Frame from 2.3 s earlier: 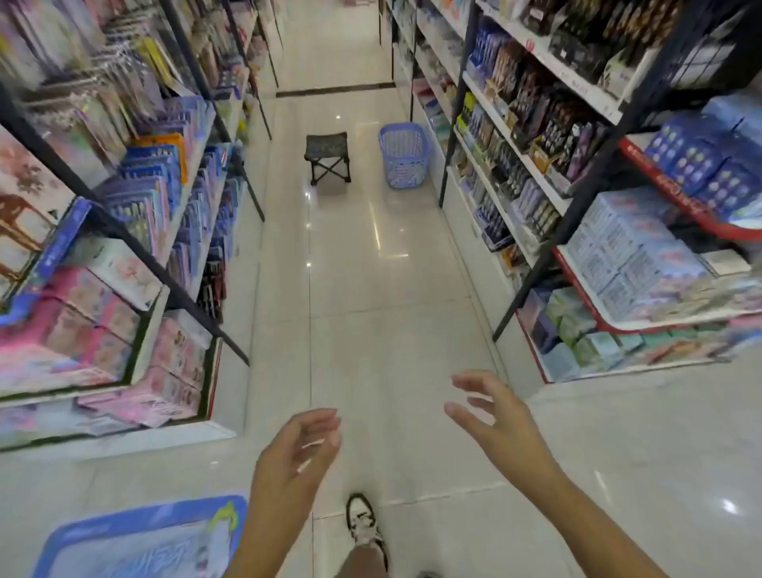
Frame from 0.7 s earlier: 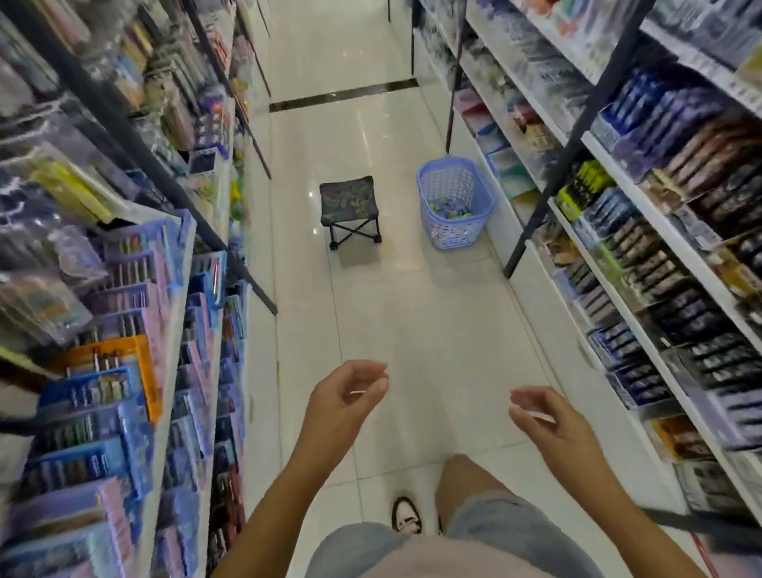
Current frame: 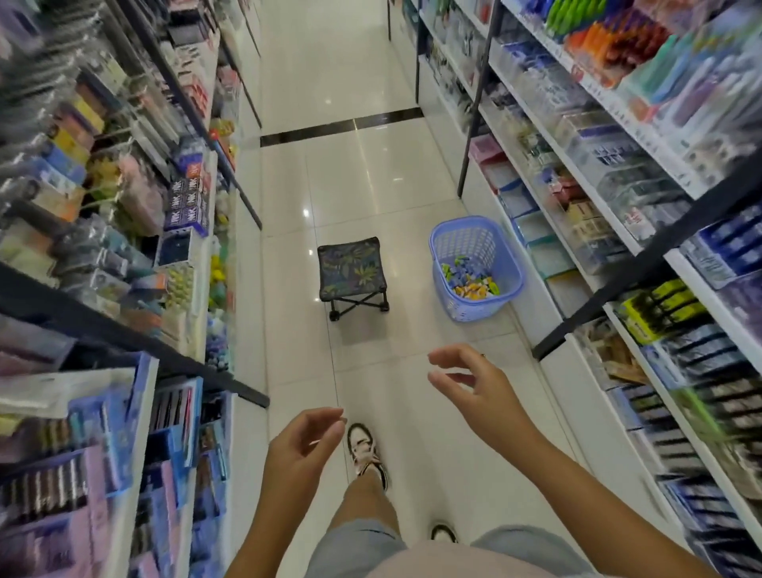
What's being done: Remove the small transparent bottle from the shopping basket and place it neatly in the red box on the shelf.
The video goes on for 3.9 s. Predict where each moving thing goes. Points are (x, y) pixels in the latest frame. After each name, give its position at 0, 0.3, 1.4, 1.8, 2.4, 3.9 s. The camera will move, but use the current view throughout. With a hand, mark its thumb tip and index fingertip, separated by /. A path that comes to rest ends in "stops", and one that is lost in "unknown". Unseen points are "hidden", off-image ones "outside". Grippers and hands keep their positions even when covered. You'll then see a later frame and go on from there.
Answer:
left hand: (341, 426)/(344, 416) (354, 277)/(357, 271) (489, 128)/(494, 125) (481, 207)/(482, 206) (485, 272)/(492, 274) (467, 275)/(474, 272)
right hand: (430, 374)/(429, 363) (433, 302)/(434, 293) (504, 178)/(508, 180) (490, 236)/(500, 242) (480, 275)/(491, 278) (469, 279)/(468, 279)

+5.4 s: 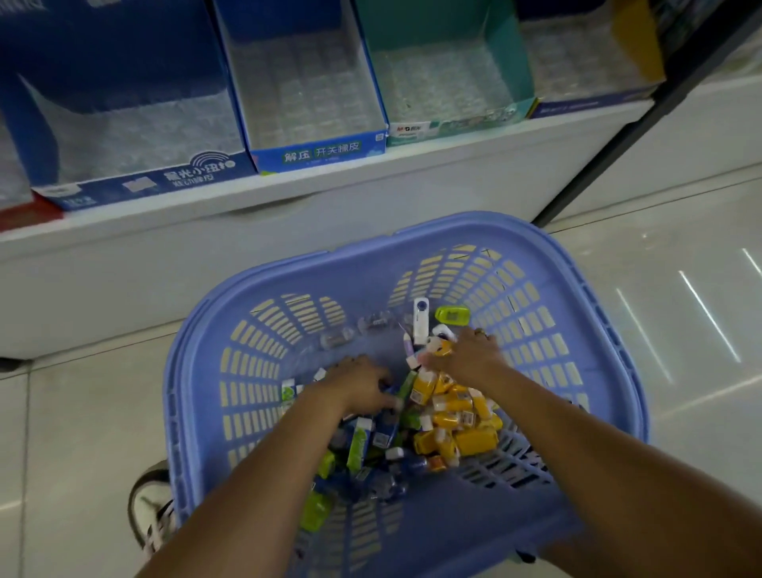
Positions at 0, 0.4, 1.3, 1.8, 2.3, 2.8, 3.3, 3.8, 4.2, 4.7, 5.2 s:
left hand: (395, 400)/(381, 389) (372, 367)/(375, 371) (415, 367)/(402, 353) (408, 365)/(388, 340) (405, 368)/(393, 351) (390, 363)/(387, 353) (321, 350)/(315, 360) (345, 367)/(342, 374) (401, 402)/(391, 422) (405, 468)/(357, 414) (363, 367)/(351, 333)
right hand: (420, 354)/(451, 330) (362, 373)/(390, 352) (472, 367)/(469, 352) (463, 349)/(465, 321) (402, 323)/(398, 311) (413, 349)/(418, 326) (370, 348)/(381, 346) (356, 340)/(359, 347) (402, 398)/(397, 399) (476, 464)/(445, 414) (380, 347)/(346, 317)

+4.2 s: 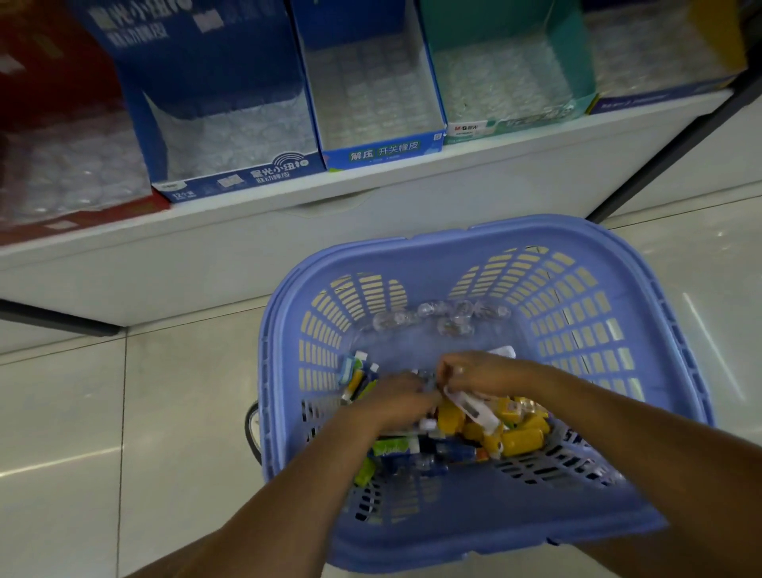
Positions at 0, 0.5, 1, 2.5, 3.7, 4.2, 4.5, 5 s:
small transparent bottle: hidden hidden (401, 328) (425, 304) (111, 92) (96, 95) hidden hidden
small transparent bottle: hidden (390, 322) hidden (376, 296) (42, 184) (27, 171) (6, 153) outside
left hand: (443, 388)/(432, 406) (444, 448)/(400, 396) (407, 354)/(397, 322) (381, 302)/(375, 305) (40, 172)/(35, 210) (22, 157)/(40, 203) outside/(20, 167) outside
right hand: (444, 384)/(439, 384) (514, 453)/(484, 404) (424, 336)/(393, 306) (403, 295)/(420, 308) (86, 71)/(47, 28) (57, 63)/(65, 54) (2, 151)/(6, 129) outside

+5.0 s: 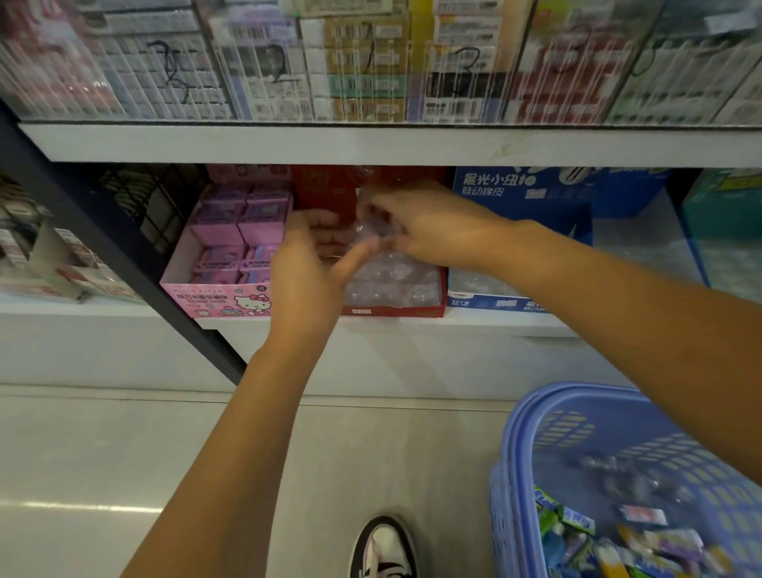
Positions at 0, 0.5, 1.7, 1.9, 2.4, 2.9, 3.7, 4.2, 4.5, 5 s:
small transparent bottle: (374, 223) (388, 218) (381, 223) stops
small transparent bottle: hidden hidden hidden hidden (669, 482) (743, 449) (361, 213) (353, 222) (352, 221) hidden
small transparent bottle: hidden hidden hidden hidden hidden (690, 455) (332, 255) (326, 266) (317, 248) (335, 220)
left hand: (381, 235)/(338, 217) (415, 318)/(400, 266) (671, 520)/(644, 492) (614, 483)/(612, 456) (603, 472)/(584, 461) (656, 453)/(668, 451) (351, 247)/(332, 274) (350, 265)/(322, 306) (337, 247)/(313, 289) (336, 239)/(340, 244)
right hand: (365, 243)/(358, 216) (394, 206)/(387, 187) (687, 500)/(680, 475) (642, 493)/(638, 459) (666, 484)/(652, 473) (723, 445)/(697, 421) (361, 217)/(356, 175) (361, 214)/(349, 191) (345, 219)/(332, 185) (343, 220)/(328, 193)

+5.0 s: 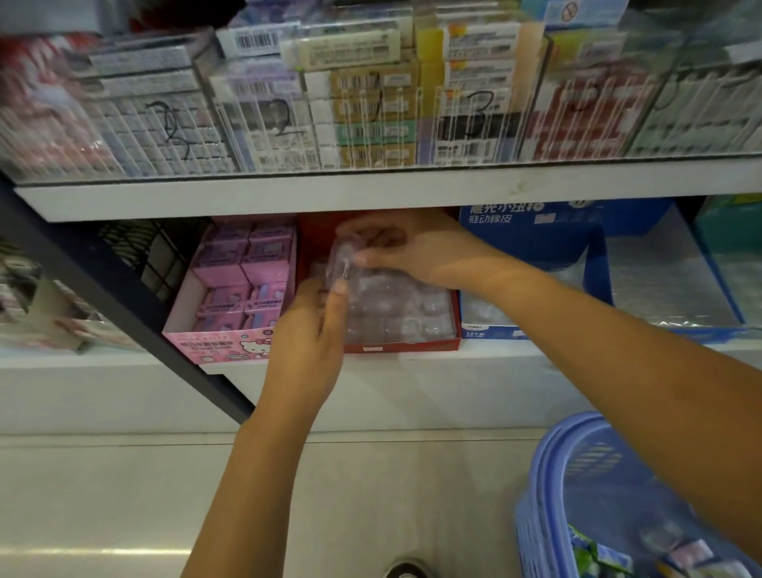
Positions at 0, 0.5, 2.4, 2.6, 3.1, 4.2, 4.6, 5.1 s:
small transparent bottle: (343, 262) (328, 255) hidden hidden (328, 256) stops
small transparent bottle: hidden hidden (698, 521) (714, 519) (716, 392) (429, 273) hidden hidden
small transparent bottle: hidden hidden hidden (681, 522) (597, 390) (376, 320) (419, 301) (410, 256)
left hand: (344, 279)/(347, 280) (362, 328)/(353, 296) (672, 552)/(668, 538) (694, 533)/(682, 517) (636, 416)/(618, 407) (393, 315)/(378, 318) (432, 311)/(420, 296) (400, 345)/(404, 313)
right hand: (350, 257)/(333, 231) (327, 247)/(310, 230) (706, 525)/(705, 525) (726, 518)/(703, 530) (730, 402)/(698, 361) (429, 267)/(416, 244) (424, 312)/(406, 277) (400, 260)/(392, 239)

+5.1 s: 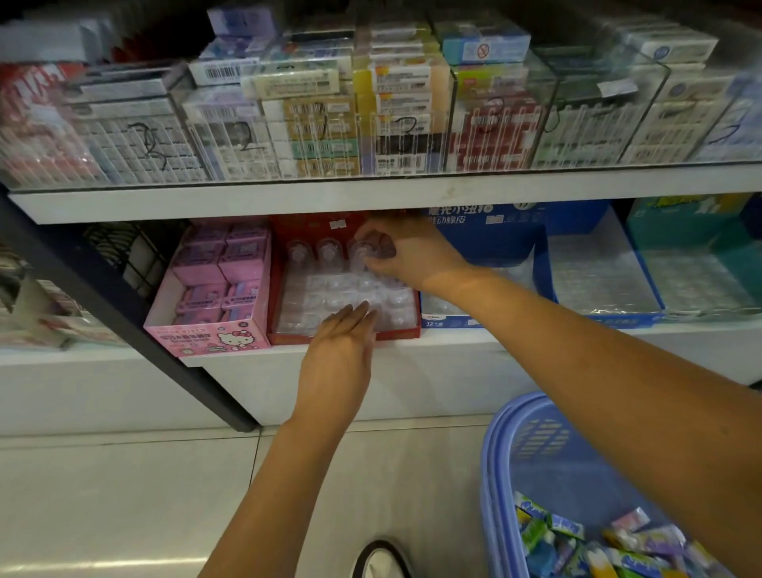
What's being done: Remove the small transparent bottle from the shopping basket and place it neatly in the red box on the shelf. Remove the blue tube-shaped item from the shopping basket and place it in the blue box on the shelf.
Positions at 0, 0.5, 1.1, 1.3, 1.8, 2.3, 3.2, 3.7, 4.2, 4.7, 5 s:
small transparent bottle: (376, 254) (361, 265) stops
blue tube-shaped eraser with white ends: hidden hidden hidden hidden hidden (662, 540) (679, 532) (696, 428) (584, 286) (440, 253) (439, 255)
blue tube-shaped eraser with white ends: hidden hidden hidden hidden hidden hidden outside (635, 447) (482, 311) (479, 322) (481, 319)
left hand: (367, 335)/(371, 306) (357, 332)/(374, 297) (611, 422)/(589, 425) (610, 483)/(607, 475) outside outside outside (645, 439)/(637, 429) (502, 321)/(485, 321) (490, 323)/(472, 311) (495, 320)/(470, 321)
right hand: (365, 257)/(358, 239) (357, 259)/(347, 241) (670, 461)/(677, 471) (669, 530)/(652, 507) outside (675, 565)/(692, 566) (677, 532)/(679, 537) (695, 427)/(676, 421) (583, 284)/(586, 277) (443, 240)/(439, 225) (441, 248)/(445, 242)

